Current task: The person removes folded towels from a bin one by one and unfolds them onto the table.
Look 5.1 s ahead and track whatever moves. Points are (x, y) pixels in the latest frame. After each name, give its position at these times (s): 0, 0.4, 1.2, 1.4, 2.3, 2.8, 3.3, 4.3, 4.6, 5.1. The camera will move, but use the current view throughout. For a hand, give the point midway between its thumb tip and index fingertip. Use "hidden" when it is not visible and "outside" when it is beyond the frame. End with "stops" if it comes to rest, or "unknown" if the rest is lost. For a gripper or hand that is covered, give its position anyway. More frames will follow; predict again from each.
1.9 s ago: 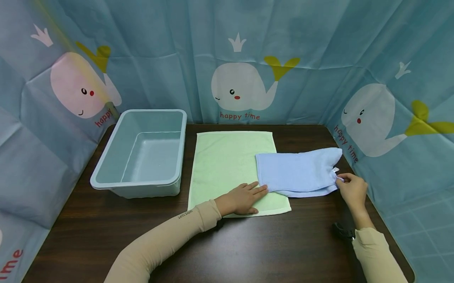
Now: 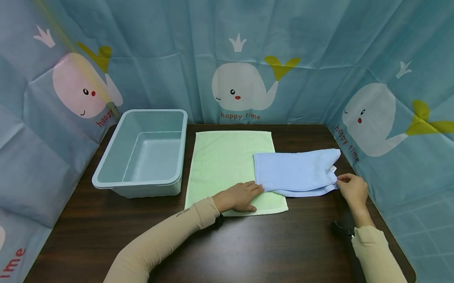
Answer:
right hand: (338, 180) (337, 173) (260, 187) (257, 191) (262, 175) (264, 169) (260, 150) (250, 135) (249, 139) (256, 136)

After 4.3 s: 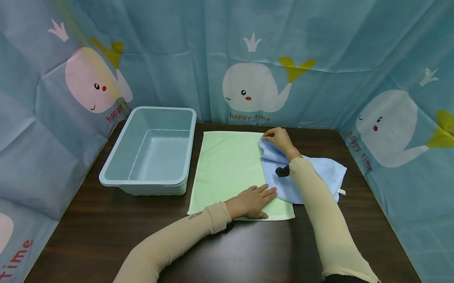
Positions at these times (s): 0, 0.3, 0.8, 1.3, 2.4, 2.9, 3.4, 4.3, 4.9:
right hand: (259, 137) (258, 141) (265, 138) (297, 157) (326, 191) (333, 164) (328, 138) (318, 146) (316, 141)

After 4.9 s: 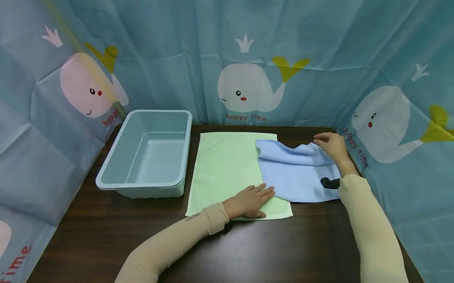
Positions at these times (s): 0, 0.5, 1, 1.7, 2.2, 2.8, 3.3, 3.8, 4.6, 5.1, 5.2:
right hand: (312, 139) (311, 151) (311, 151) (306, 146) (301, 153) stops

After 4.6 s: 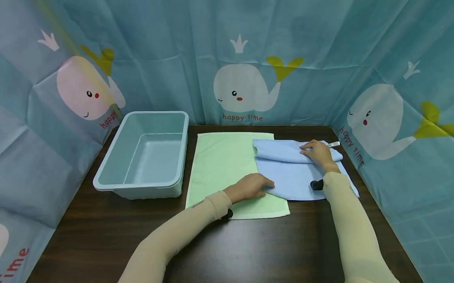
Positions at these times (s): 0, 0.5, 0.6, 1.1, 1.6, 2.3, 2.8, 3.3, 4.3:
light blue towel: (299, 170) (299, 170) (298, 169) (299, 170) (298, 170) (298, 170) (299, 170) (298, 170) (300, 180)
left hand: (266, 192) (264, 189) (263, 187) (266, 187) (266, 191) (268, 204) (269, 201) (269, 201) (278, 219)

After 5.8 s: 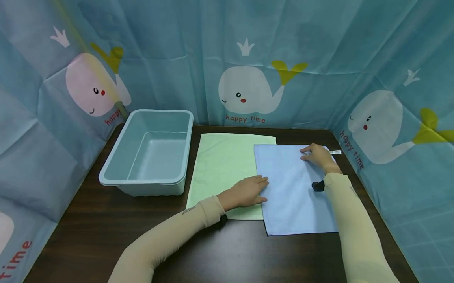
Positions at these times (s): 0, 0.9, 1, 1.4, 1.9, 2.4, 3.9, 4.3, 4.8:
right hand: (298, 155) (311, 166) (314, 173) (321, 196) (321, 198) (299, 178) (262, 140) stops

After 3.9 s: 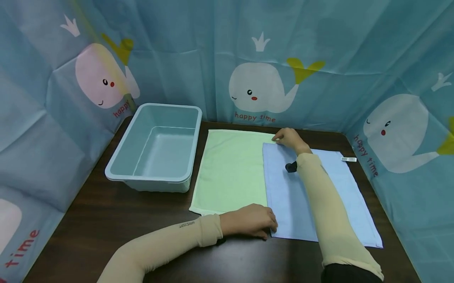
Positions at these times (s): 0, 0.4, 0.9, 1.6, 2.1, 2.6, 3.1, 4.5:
light blue towel: (314, 191) (314, 191) (314, 191) (314, 195) (314, 202) (315, 205) (315, 203) (311, 200)
left hand: (268, 238) (269, 236) (273, 234) (275, 243) (273, 252) (272, 246) (271, 226) (267, 219)
right hand: (272, 141) (271, 140) (271, 140) (271, 140) (271, 140) (271, 140) (269, 139) (323, 169)

